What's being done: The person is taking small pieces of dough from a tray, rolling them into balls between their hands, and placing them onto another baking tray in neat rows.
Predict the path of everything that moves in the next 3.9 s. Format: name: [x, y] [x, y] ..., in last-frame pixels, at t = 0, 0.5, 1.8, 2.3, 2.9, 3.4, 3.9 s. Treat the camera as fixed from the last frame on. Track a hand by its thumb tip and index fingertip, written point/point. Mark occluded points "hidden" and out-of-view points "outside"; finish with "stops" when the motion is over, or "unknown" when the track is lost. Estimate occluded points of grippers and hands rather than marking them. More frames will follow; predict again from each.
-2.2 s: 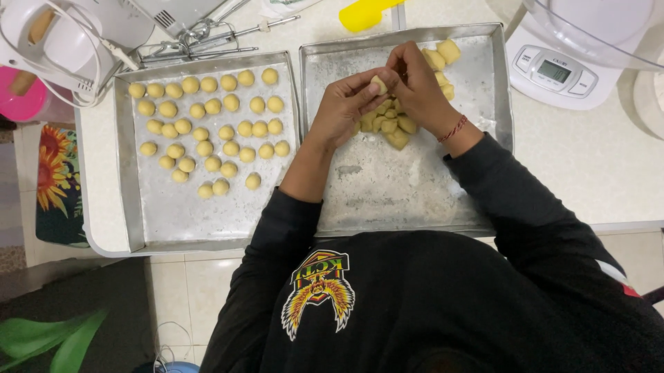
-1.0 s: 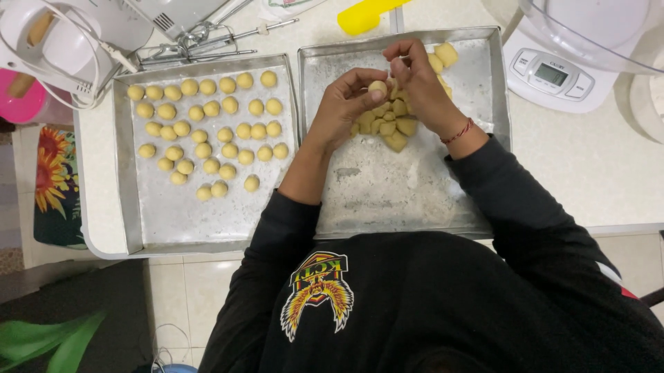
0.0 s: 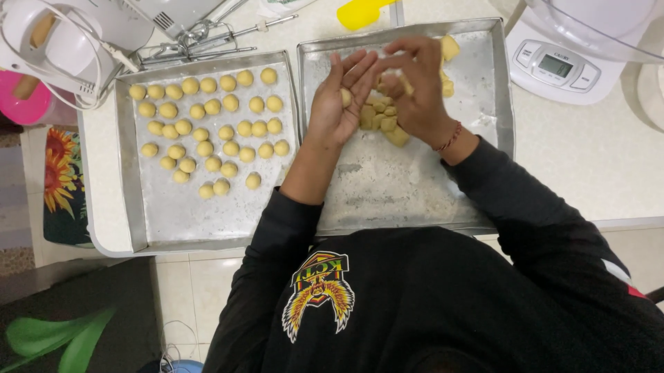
small yellow dough ball: [344, 97] [381, 87] hidden [364, 90] [359, 92] hidden hidden
left hand: [335, 56]/[364, 55] [363, 40]/[406, 35] [346, 54]/[407, 36] [298, 51]/[370, 21] [291, 50]/[366, 11] [305, 50]/[374, 18] [348, 68]/[400, 19]
right hand: [387, 78]/[375, 70] [390, 31]/[373, 5] [379, 75]/[379, 8] [355, 95]/[353, 32] [343, 102]/[337, 39] [336, 131]/[316, 75] [362, 96]/[361, 25]

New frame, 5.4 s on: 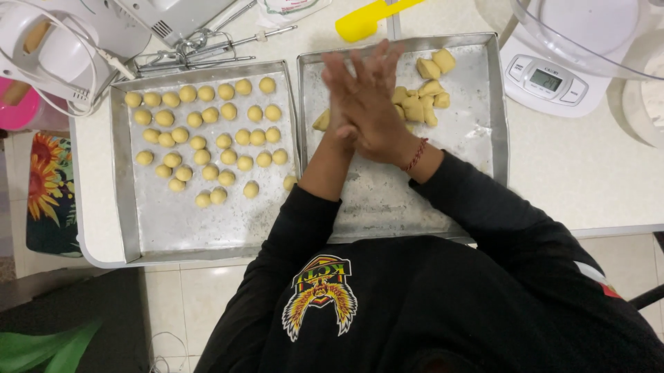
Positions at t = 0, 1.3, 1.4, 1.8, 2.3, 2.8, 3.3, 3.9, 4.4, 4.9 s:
small yellow dough ball: hidden hidden hidden [355, 101] [360, 100] [364, 100] [369, 96] [374, 92] [369, 94] [363, 95]
left hand: [319, 77]/[382, 42] [346, 58]/[412, 54] [357, 114]/[342, 49] [291, 53]/[366, 24] [341, 67]/[394, 41] [298, 54]/[378, 28] [354, 82]/[398, 49] [309, 56]/[385, 34] [310, 57]/[384, 31] [291, 51]/[369, 21]
right hand: [339, 132]/[324, 72] [366, 101]/[361, 31] [348, 121]/[339, 56] [342, 118]/[336, 56] [337, 138]/[325, 75] [353, 107]/[353, 44] [339, 137]/[330, 73] [365, 92]/[367, 30] [331, 146]/[314, 88] [355, 110]/[355, 44]

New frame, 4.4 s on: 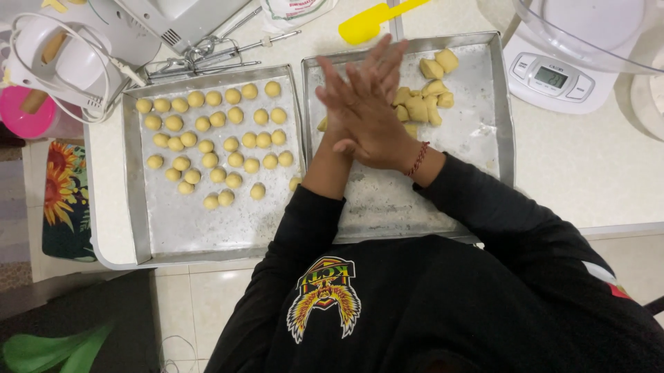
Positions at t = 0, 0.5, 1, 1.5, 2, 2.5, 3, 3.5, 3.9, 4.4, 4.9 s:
left hand: [314, 60]/[386, 33] [296, 55]/[371, 24] [335, 72]/[398, 41] [294, 58]/[362, 27] [341, 78]/[392, 41] [296, 55]/[369, 22] [345, 72]/[399, 45] [283, 58]/[355, 17] [356, 61]/[419, 55] [284, 65]/[351, 24] [360, 61]/[427, 62]
right hand: [335, 146]/[317, 90] [359, 110]/[358, 46] [346, 134]/[334, 67] [359, 105]/[360, 41] [345, 131]/[335, 66] [357, 102]/[357, 43] [343, 135]/[331, 70] [350, 108]/[352, 46] [376, 102]/[372, 30] [338, 140]/[325, 79] [386, 98]/[381, 25]

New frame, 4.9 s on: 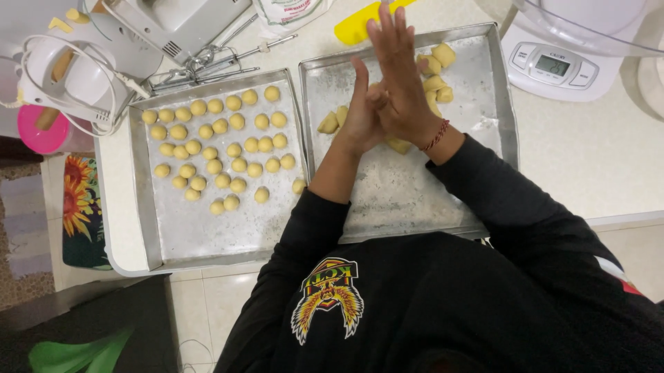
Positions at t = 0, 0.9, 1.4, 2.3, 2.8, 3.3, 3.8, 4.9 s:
small yellow dough ball: hidden hidden hidden hidden hidden hidden [361, 79] [391, 47]
left hand: [353, 62]/[421, 58] [344, 62]/[407, 51] [284, 71]/[338, 32] [287, 65]/[345, 30] [338, 60]/[396, 45] [286, 72]/[336, 37] [307, 55]/[343, 43] [366, 54]/[390, 62]
right hand: [379, 97]/[371, 26] [378, 84]/[374, 25] [334, 146]/[317, 88] [332, 148]/[311, 93] [360, 88]/[360, 33] [331, 133]/[314, 85] [359, 96]/[352, 58] [386, 53]/[389, 38]

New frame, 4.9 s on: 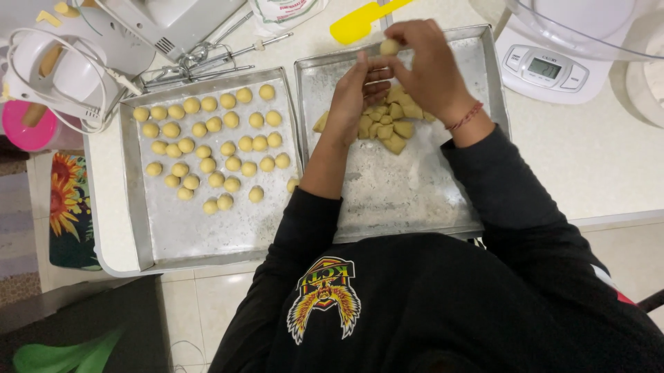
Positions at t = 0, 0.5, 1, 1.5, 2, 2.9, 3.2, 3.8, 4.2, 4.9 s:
small yellow dough ball: [389, 48] [441, 36] [502, 21] [572, 5] stops
small yellow dough piece: hidden hidden hidden hidden [395, 83] [380, 75] [378, 70] [380, 76] [381, 80] [379, 82]
left hand: [363, 54]/[387, 63] [379, 66]/[385, 70] [359, 63]/[358, 65] [351, 64]/[346, 73] [357, 61]/[358, 65] [374, 57]/[388, 79] [371, 56]/[389, 81] [374, 53]/[382, 78] [385, 63]/[381, 95] [374, 56]/[380, 80]

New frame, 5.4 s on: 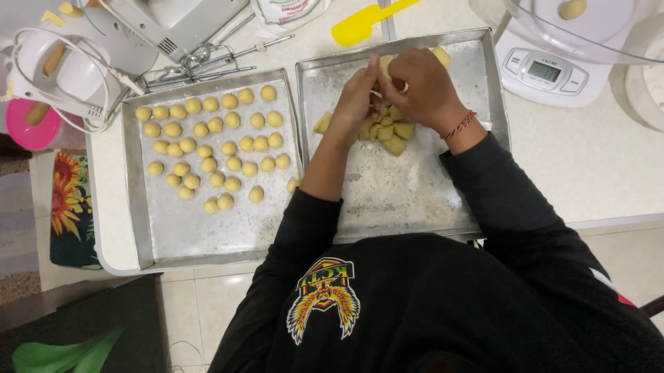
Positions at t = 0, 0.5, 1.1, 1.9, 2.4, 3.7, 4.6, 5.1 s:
small yellow dough piece: [385, 66] [383, 77] [380, 71] [372, 74] hidden [375, 81] [378, 71] hidden
left hand: [376, 55]/[384, 85] [382, 63]/[389, 75] [369, 60]/[385, 80] [381, 64]/[389, 69] [387, 62]/[390, 80] [382, 75]/[363, 52] [371, 62]/[386, 75] [380, 65]/[384, 86]
right hand: [379, 77]/[401, 91] [378, 92]/[381, 68] [374, 87]/[379, 64] [379, 90]/[371, 58] [386, 75]/[400, 81] [376, 94]/[365, 62] [384, 69]/[388, 73] [381, 84]/[380, 74]

